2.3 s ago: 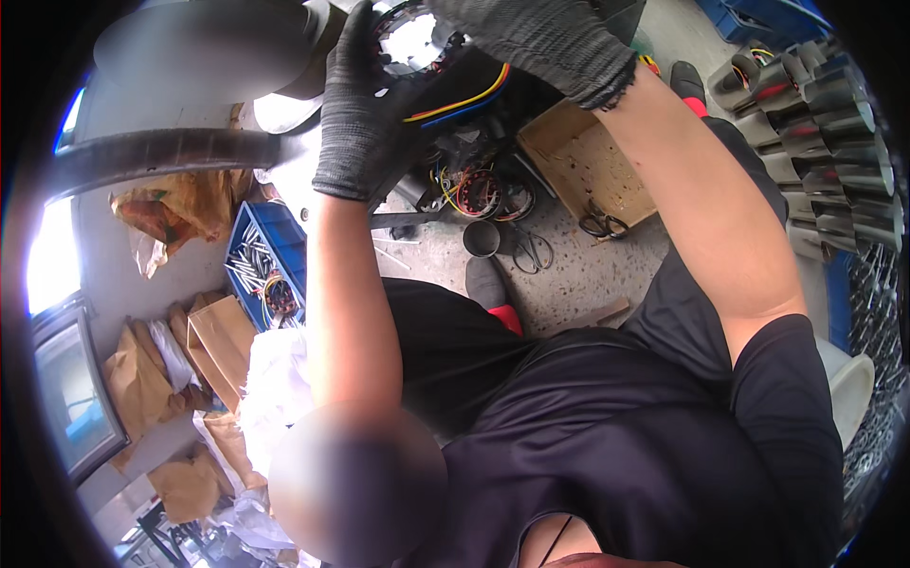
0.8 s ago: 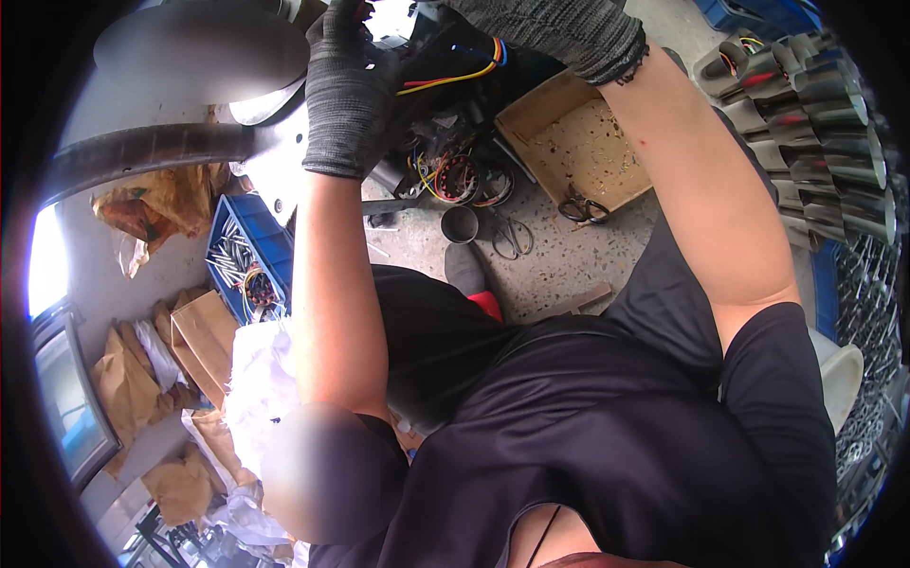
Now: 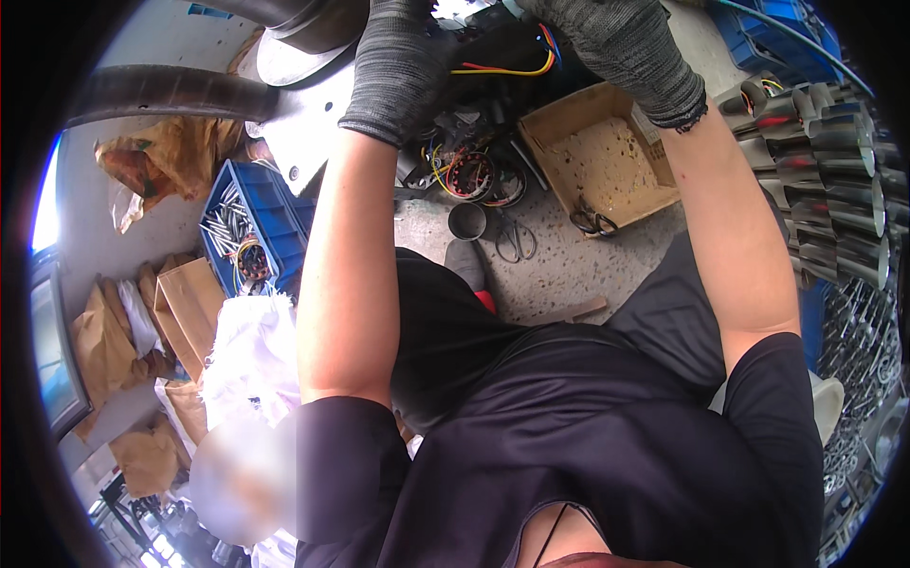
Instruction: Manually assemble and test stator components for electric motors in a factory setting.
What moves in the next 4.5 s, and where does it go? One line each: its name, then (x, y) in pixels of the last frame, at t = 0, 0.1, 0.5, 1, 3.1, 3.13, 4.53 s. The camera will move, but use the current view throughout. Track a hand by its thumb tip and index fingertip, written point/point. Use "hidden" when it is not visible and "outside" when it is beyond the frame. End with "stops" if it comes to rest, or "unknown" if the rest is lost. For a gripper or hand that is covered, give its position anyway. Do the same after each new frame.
motor stator with colored wires: (462, 11) (460, 12) (463, 10) (453, 3) outside outside outside
light blue utility knife: (512, 9) (514, 15) (561, 20) hidden (548, 34) (549, 35) (566, 33)
left hand: (473, 26)/outside (465, 26)/outside (488, 28)/outside (501, 29)/outside (463, 28)/outside (463, 28)/outside (489, 19)/outside
right hand: outside (524, 3)/outside (535, 18)/(536, 18) outside (562, 29)/(545, 15) (565, 29)/(547, 14) (546, 50)/(531, 27)

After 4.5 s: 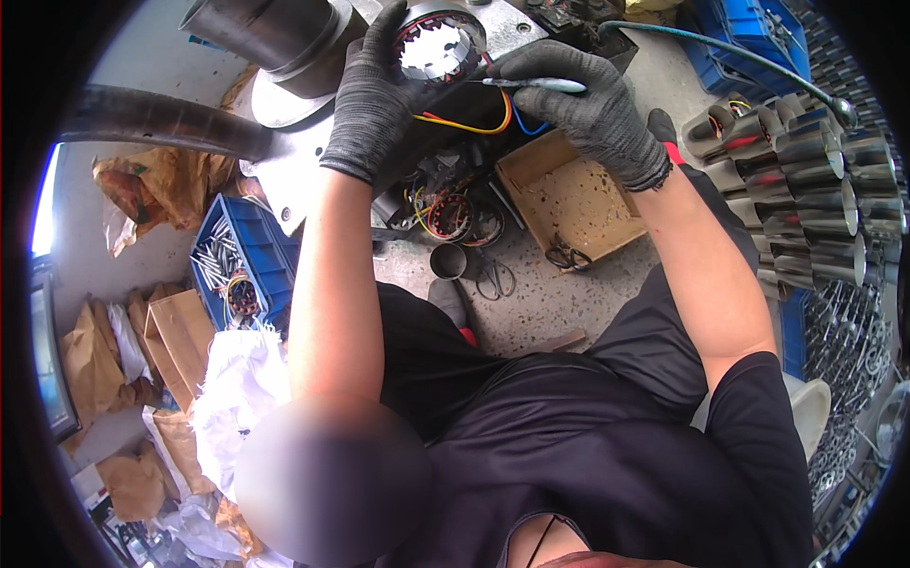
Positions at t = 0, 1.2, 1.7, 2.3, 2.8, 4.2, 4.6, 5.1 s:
motor stator with colored wires: (437, 50) (433, 63) (397, 62) (409, 97) (390, 81) (412, 60) (427, 56) (427, 55)
light blue utility knife: (533, 84) hidden hidden hidden hidden (479, 16) (508, 32) (486, 41)
left hand: (464, 71)/(409, 6) (438, 82)/(408, 12) (428, 95)/(375, 22) (424, 87)/(393, 38) (423, 87)/(381, 25) (410, 92)/(378, 24) (434, 104)/(391, 22) (431, 91)/(399, 24)
right hand: (515, 102)/(502, 79) (454, 35)/(461, 25) (432, 34)/(444, 29) (429, 62)/(427, 48) (427, 49)/(432, 36) (460, 31)/(461, 31) (506, 10)/(509, 17) (481, 38)/(483, 29)

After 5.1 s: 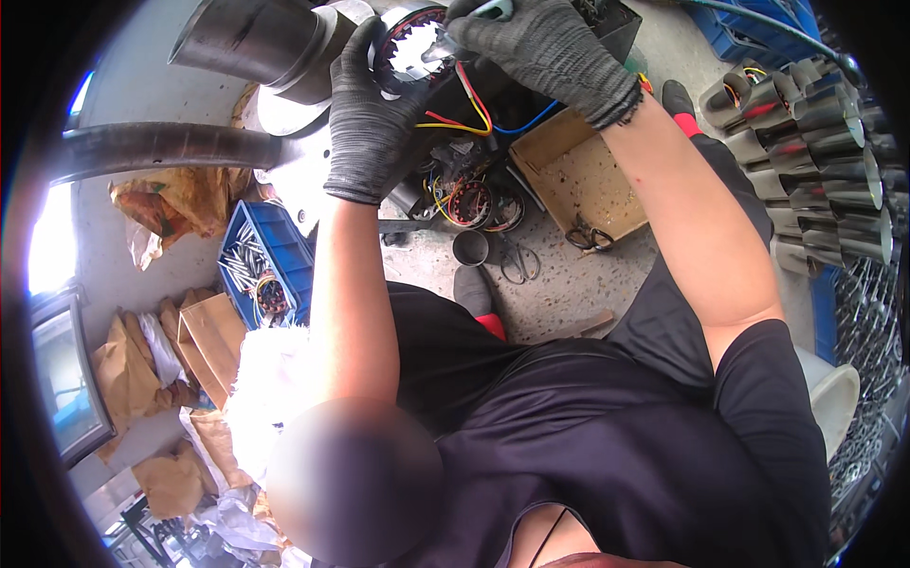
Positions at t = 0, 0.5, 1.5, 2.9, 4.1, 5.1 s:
motor stator with colored wires: (415, 50) (420, 46) (432, 37) (421, 32) (382, 19) (498, 76)
light blue utility knife: (466, 28) (473, 25) (488, 19) outside hidden (434, 30)
left hand: (425, 84)/(381, 24) (419, 86)/(381, 24) (431, 76)/(382, 15) (378, 58)/(385, 40) (410, 75)/(414, 50) (434, 97)/(501, 61)
right hand: (459, 27)/(461, 17) (459, 19)/(465, 16) (488, 6)/(487, 6) outside (475, 52)/(469, 23) (491, 174)/outside

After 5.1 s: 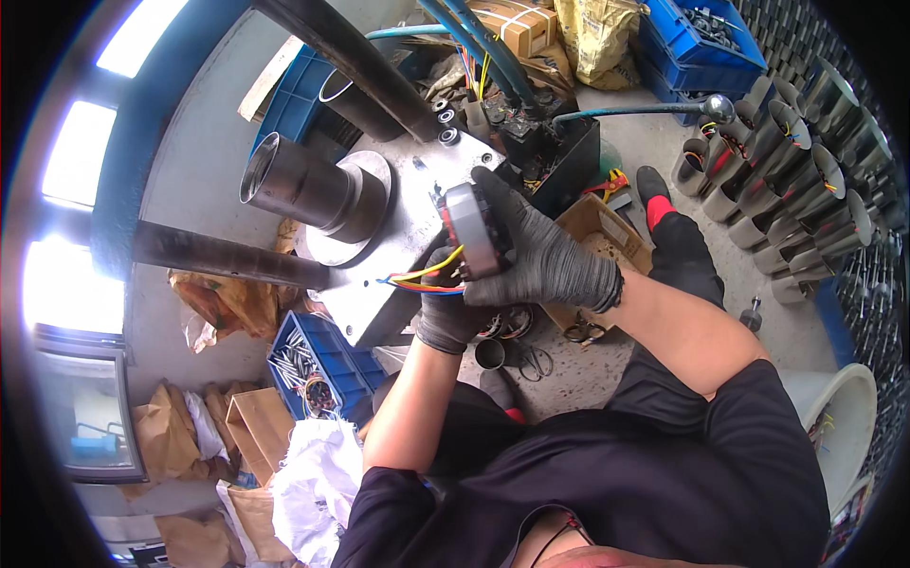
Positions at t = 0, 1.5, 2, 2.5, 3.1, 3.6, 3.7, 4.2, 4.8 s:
motor stator with colored wires: (473, 230) (504, 201) (495, 215) (513, 196) (493, 222) (476, 222) (484, 222) (467, 241) (209, 172)
left hand: (437, 248)/(477, 215) (515, 257)/(468, 205) (479, 234)/(474, 216) (520, 253)/(486, 208) (527, 276)/(511, 238) (517, 267)/(505, 234) (521, 267)/(508, 235) (507, 284)/(490, 258) (238, 181)/(225, 169)
right hand: (475, 299)/(479, 170) (497, 236)/(505, 156) (488, 274)/(497, 160) (503, 241)/(521, 141) (493, 240)/(502, 157) (498, 203)/(506, 165) (495, 207)/(504, 168) (494, 213)/(495, 189) (510, 232)/(505, 214)

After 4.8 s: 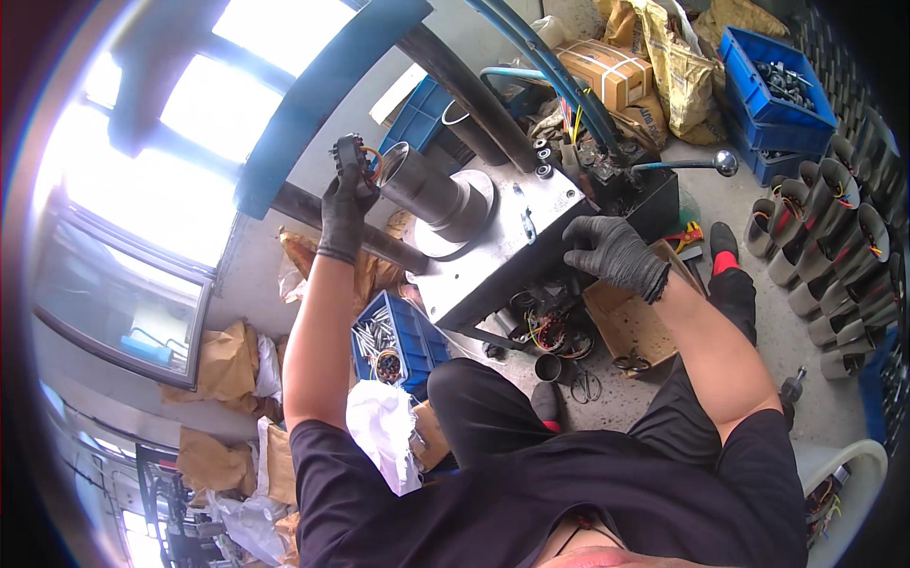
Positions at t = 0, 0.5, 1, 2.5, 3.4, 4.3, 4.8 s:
motor stator with colored wires: (351, 159) (389, 150) (381, 157) (389, 151) hidden hidden (395, 150)
left hand: (375, 172)/(363, 160) (396, 159)/(388, 159) (394, 168)/(378, 159) (404, 164)/(388, 164) (375, 195)/(366, 189) (511, 448)/(486, 437) (483, 417)/(476, 421)
right hand: (573, 253)/(573, 239) (578, 288)/(572, 276) (571, 283)/(564, 270) (591, 301)/(580, 290) (614, 278)/(595, 268) (668, 238)/(650, 227) (718, 128)/(712, 114)

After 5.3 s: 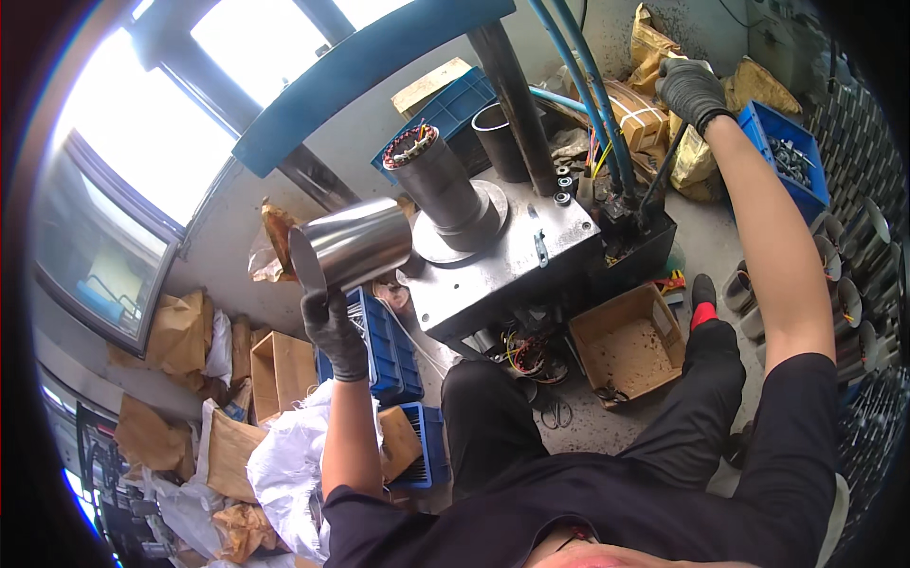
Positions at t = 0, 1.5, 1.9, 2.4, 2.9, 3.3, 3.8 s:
light blue utility knife: (539, 243) (539, 243) (539, 243) (539, 243) (539, 243) (525, 234) (394, 279)
shiny steel sleeve: (353, 246) (380, 124) stops
blue press lever with ball knob: (668, 153) (669, 166) (680, 185) (691, 213) (678, 217) (686, 253) (681, 242)
left hand: (330, 298)/(325, 300) (354, 100)/(345, 119) (363, 96)/(352, 111) (374, 118)/(327, 117) (546, 276)/(539, 264) (539, 264)/(538, 253) (395, 282)/(388, 281)
right hand: (654, 81)/(656, 72) (669, 102)/(682, 100) (700, 141)/(707, 128) (737, 229)/(716, 206) (718, 238)/(698, 216) (725, 326)/(723, 319) (721, 291)/(721, 279)

